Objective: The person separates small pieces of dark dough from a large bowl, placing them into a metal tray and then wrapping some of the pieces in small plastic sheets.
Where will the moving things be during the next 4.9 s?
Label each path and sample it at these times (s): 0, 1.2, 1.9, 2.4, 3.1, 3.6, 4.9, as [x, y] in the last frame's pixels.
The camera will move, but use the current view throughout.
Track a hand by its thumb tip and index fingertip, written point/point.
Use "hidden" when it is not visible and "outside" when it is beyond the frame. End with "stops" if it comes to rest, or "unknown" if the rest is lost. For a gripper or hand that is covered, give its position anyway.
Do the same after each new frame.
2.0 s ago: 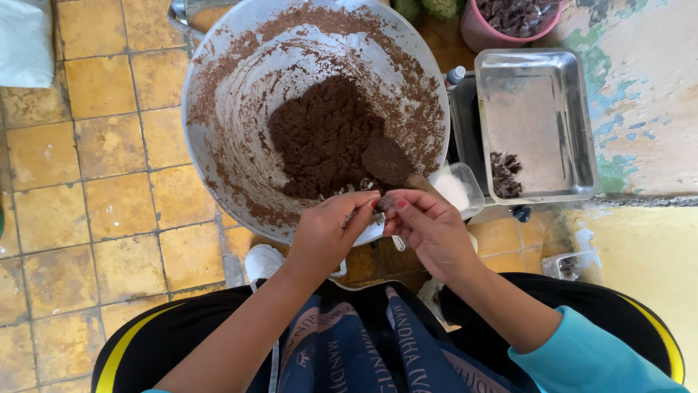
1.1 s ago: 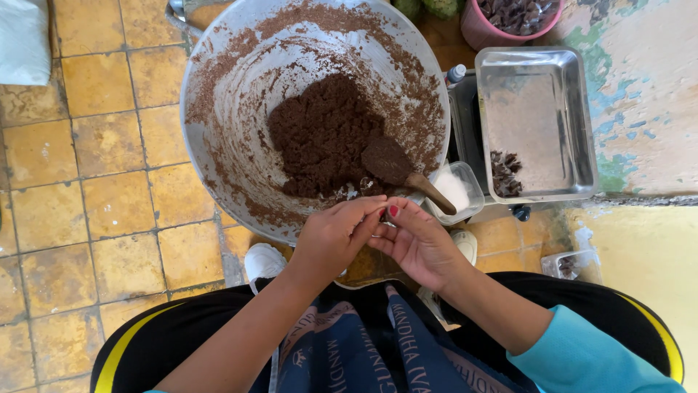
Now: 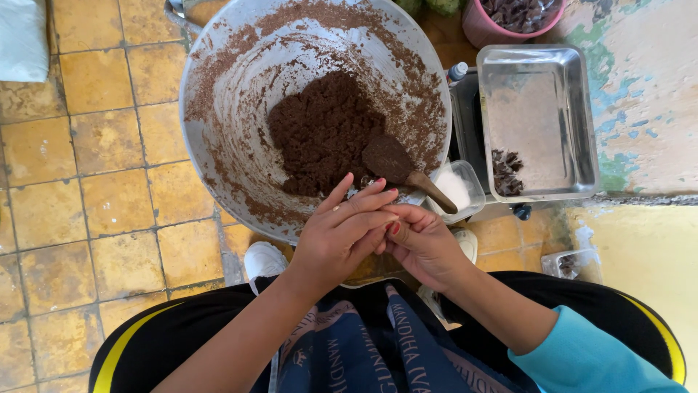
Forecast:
small dough piece in clear plastic wrap: hidden [391, 225] [395, 210] [393, 210] stops
left hand: [386, 230]/[390, 218] [376, 219]/[390, 214] [382, 227]/[386, 197] [380, 221]/[380, 208] [380, 217]/[378, 212] [369, 209]/[374, 206] [375, 210]/[376, 207]
right hand: [395, 224]/[380, 217] [404, 205]/[386, 199] [410, 202]/[401, 191] [405, 205]/[391, 190] [402, 211]/[393, 195] [404, 207]/[392, 195] [408, 210]/[398, 196]

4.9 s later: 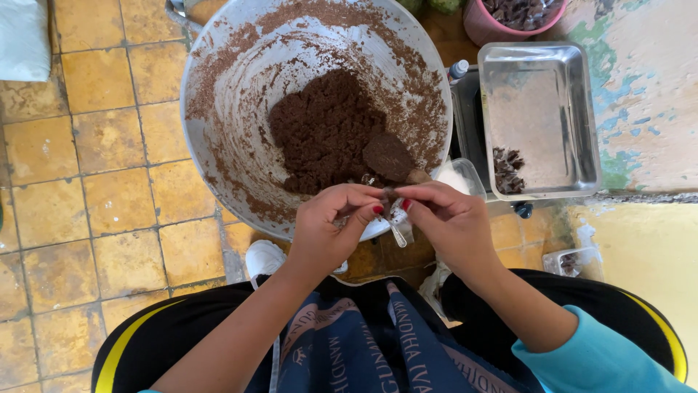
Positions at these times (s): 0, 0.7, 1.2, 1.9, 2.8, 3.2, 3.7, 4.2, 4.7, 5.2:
small dough piece in clear plastic wrap: [392, 202] [386, 208] [391, 205] [391, 208] [392, 226] [374, 201] [376, 206] [378, 205] stops
left hand: [375, 207]/[377, 204] [374, 205]/[376, 203] [374, 207]/[376, 208] [375, 208]/[377, 205] [380, 219]/[383, 219] [361, 193]/[368, 191] [367, 199]/[374, 194] stops
right hand: [408, 207]/[398, 193] [401, 218]/[390, 199] [410, 206]/[400, 192] [412, 207]/[399, 199] [401, 215]/[406, 210] [383, 235]/[382, 201] [384, 224]/[386, 202] [383, 228]/[386, 199] [387, 218]/[391, 202] [384, 221]/[391, 202]

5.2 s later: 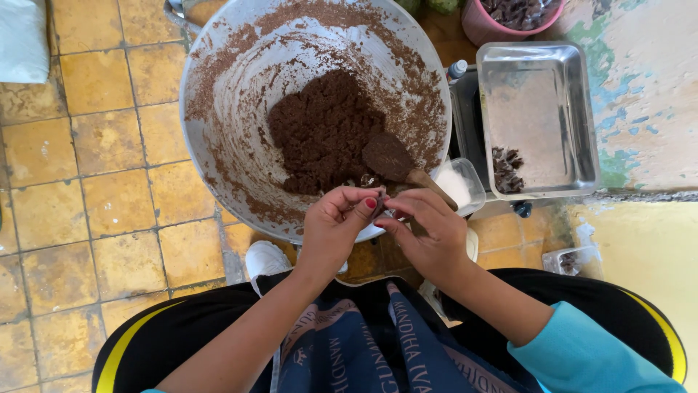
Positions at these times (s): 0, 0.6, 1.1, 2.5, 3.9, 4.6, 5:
small dough piece in clear plastic wrap: [381, 202] [387, 203] [385, 204] [417, 199] [492, 153] [499, 145] [502, 154]
left hand: [369, 202]/[377, 196] [374, 207]/[382, 204] [373, 206]/[381, 198] [403, 209]/[410, 178] [379, 220]/[375, 225] [388, 223]/[389, 218] [395, 235]/[395, 228]
right hand: [383, 220]/[391, 201] [387, 222]/[396, 213] [391, 216]/[391, 201] [433, 200]/[418, 187] [503, 150]/[497, 150] [513, 141]/[513, 145] [457, 184]/[460, 167]

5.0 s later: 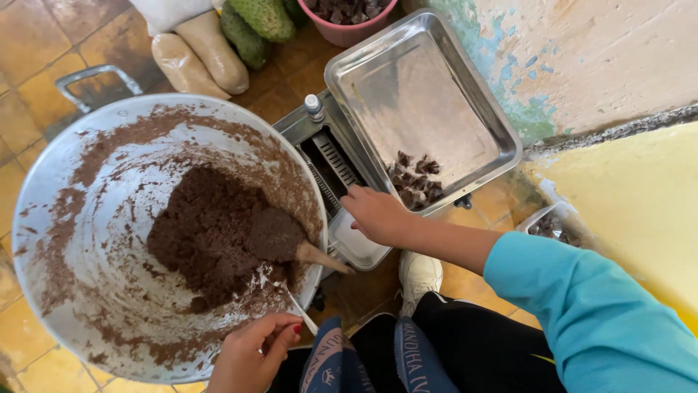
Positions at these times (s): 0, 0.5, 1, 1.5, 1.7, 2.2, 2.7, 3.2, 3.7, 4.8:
metal spoon: [290, 296] [290, 296] [290, 296] [290, 296] [290, 296] [290, 296] [284, 290] [267, 295] [249, 301] [258, 277]
small clear plastic sheet: hidden [346, 216] [308, 303] [285, 307] [299, 294] [289, 288] [213, 332] [164, 378] [144, 355] [164, 330]
left hand: [292, 330]/[295, 317] [281, 340]/[286, 328] [291, 308]/[295, 297] [268, 298]/[272, 290] [287, 295]/[289, 290] [268, 290]/[264, 265] [179, 321]/[191, 309] [135, 372]/[140, 355] [117, 350]/[125, 334] [140, 327]/[155, 313]
right hand: [355, 229]/[350, 210] [346, 197]/[351, 196] [305, 291]/[320, 289] [355, 227]/[371, 223] [361, 224]/[371, 217] [350, 222]/[354, 215] [315, 323]/[303, 328] [254, 262]/[260, 259] [252, 315]/[239, 310] [256, 285]/[251, 282]

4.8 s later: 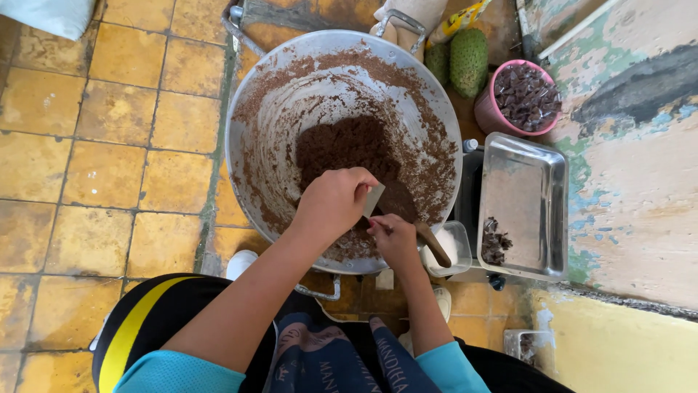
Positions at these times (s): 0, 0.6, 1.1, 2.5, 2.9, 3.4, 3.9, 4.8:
metal spoon: [370, 221] [372, 222] [369, 221] [428, 235] [417, 233] [410, 234] [420, 231] [416, 239]
small clear plastic sheet: [373, 200] [370, 202] [373, 197] [388, 194] [386, 195] [376, 203] [380, 194] [385, 196]
small lump of dark dough: hidden hidden hidden [400, 217] [394, 200] [389, 199] stops
right hand: [375, 224]/[371, 219] [380, 222]/[375, 218] [373, 224]/[369, 219] [446, 268]/[440, 256] [425, 273]/[421, 257] [411, 278]/[407, 259] [422, 273]/[420, 253] [434, 281]/[427, 261]

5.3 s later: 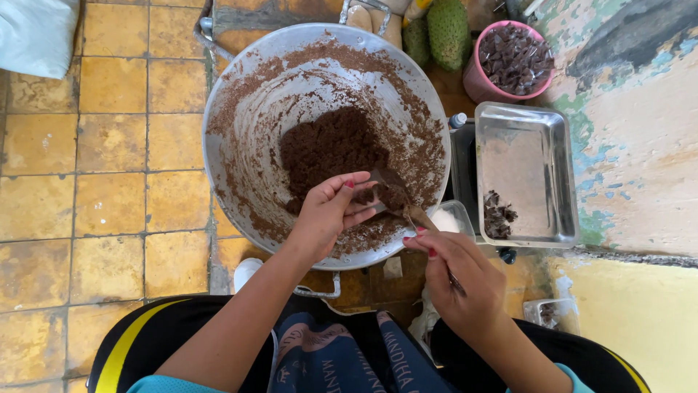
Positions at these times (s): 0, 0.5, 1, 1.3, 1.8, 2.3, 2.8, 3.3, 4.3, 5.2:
metal spoon: [411, 222] [388, 229] [402, 220] [402, 219] [394, 208] [349, 216] [377, 214] [429, 196] [382, 221] [405, 215]
small clear plastic sheet: [369, 191] [367, 190] [364, 192] [364, 191] [342, 167] [340, 164] [346, 165] [341, 168] [349, 186] [356, 192]
small lump of dark dough: [365, 196] [363, 196] [362, 194] [363, 194] [340, 169] [338, 166] [344, 168] [337, 171] [351, 190] [358, 196]
left hand: [351, 181]/[368, 176] [343, 183]/[362, 178] [344, 183]/[360, 180] [343, 184]/[360, 181] [316, 168]/[335, 159] [311, 161]/[330, 153] [317, 166]/[336, 155] [315, 164]/[329, 157] [328, 183]/[345, 177] [330, 182]/[348, 177]
right hand: [432, 246]/[424, 232] [414, 264]/[399, 247] [426, 252]/[411, 238] [422, 251]/[408, 236] [408, 224]/[398, 214] [350, 235]/[345, 220] [382, 208]/[375, 206] [461, 208]/[448, 197] [400, 265]/[386, 249] [434, 250]/[422, 234]

